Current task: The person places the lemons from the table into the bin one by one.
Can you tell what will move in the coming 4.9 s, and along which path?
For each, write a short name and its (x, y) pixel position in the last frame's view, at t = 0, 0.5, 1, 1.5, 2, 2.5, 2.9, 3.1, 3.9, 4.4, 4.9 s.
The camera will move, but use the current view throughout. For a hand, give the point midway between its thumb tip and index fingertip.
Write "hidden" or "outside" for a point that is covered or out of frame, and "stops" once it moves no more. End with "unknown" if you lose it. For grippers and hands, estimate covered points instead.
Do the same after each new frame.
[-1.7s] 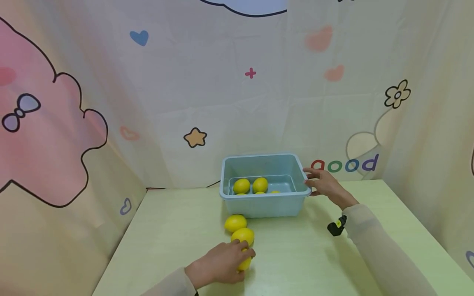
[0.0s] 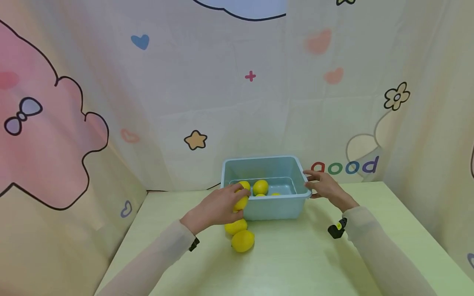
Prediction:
yellow lemon: (239, 201) (238, 186) (237, 176) (238, 172) (237, 171) (240, 175) (242, 178) (242, 178) (241, 181) (240, 187) (240, 187)
left hand: (248, 200) (247, 185) (246, 176) (246, 173) (246, 173) (249, 176) (252, 178) (252, 177) stops

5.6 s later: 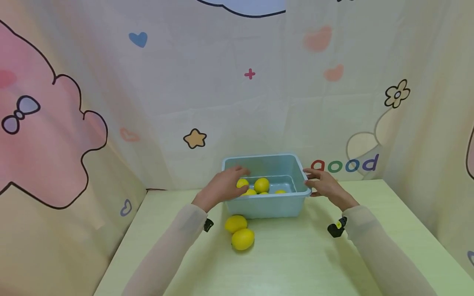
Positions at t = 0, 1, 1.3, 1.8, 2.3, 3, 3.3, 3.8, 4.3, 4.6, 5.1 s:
yellow lemon: (243, 239) (243, 239) (243, 239) (245, 237) (244, 246) (246, 253) (246, 252) (248, 234) (249, 214) (252, 203) (259, 186)
left hand: (251, 180) (252, 210) (252, 219) (253, 231) (251, 242) (253, 251) (251, 250) (255, 231) (257, 214) (258, 203) (264, 187)

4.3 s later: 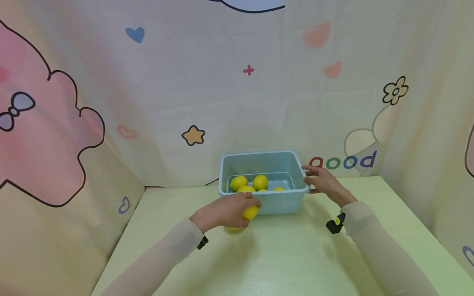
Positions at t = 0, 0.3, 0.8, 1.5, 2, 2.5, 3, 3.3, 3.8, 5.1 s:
yellow lemon: (248, 211) (251, 200) (258, 184) (258, 167) (258, 162) (262, 163) (265, 166) (267, 168) (283, 188) (283, 188)
left hand: (255, 211) (257, 200) (263, 184) (265, 169) (265, 166) (269, 166) (273, 168) (274, 169) (273, 171) (260, 178)

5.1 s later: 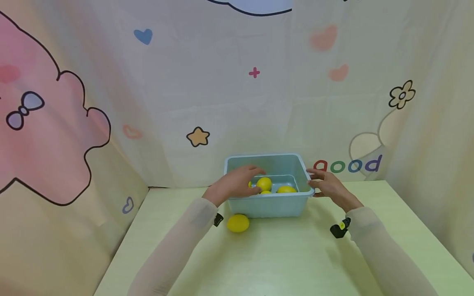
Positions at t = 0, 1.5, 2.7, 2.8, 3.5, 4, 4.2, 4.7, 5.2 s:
yellow lemon: (238, 223) (238, 223) (244, 230) (244, 231) (243, 242) (245, 239) (246, 234) (245, 215) (245, 198)
left hand: (264, 180) (250, 216) (250, 227) (251, 228) (251, 238) (252, 236) (252, 231) (252, 214) (252, 196)

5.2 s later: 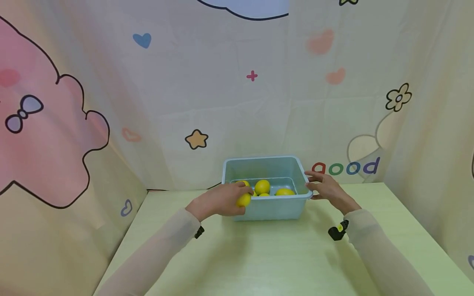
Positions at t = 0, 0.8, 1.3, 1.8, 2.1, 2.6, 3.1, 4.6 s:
yellow lemon: (243, 200) (248, 179) (256, 171) (253, 167) (253, 169) (255, 171) (265, 193) (265, 193)
left hand: (250, 198) (256, 180) (262, 173) (260, 170) (261, 170) (261, 171) (260, 172) (244, 175)

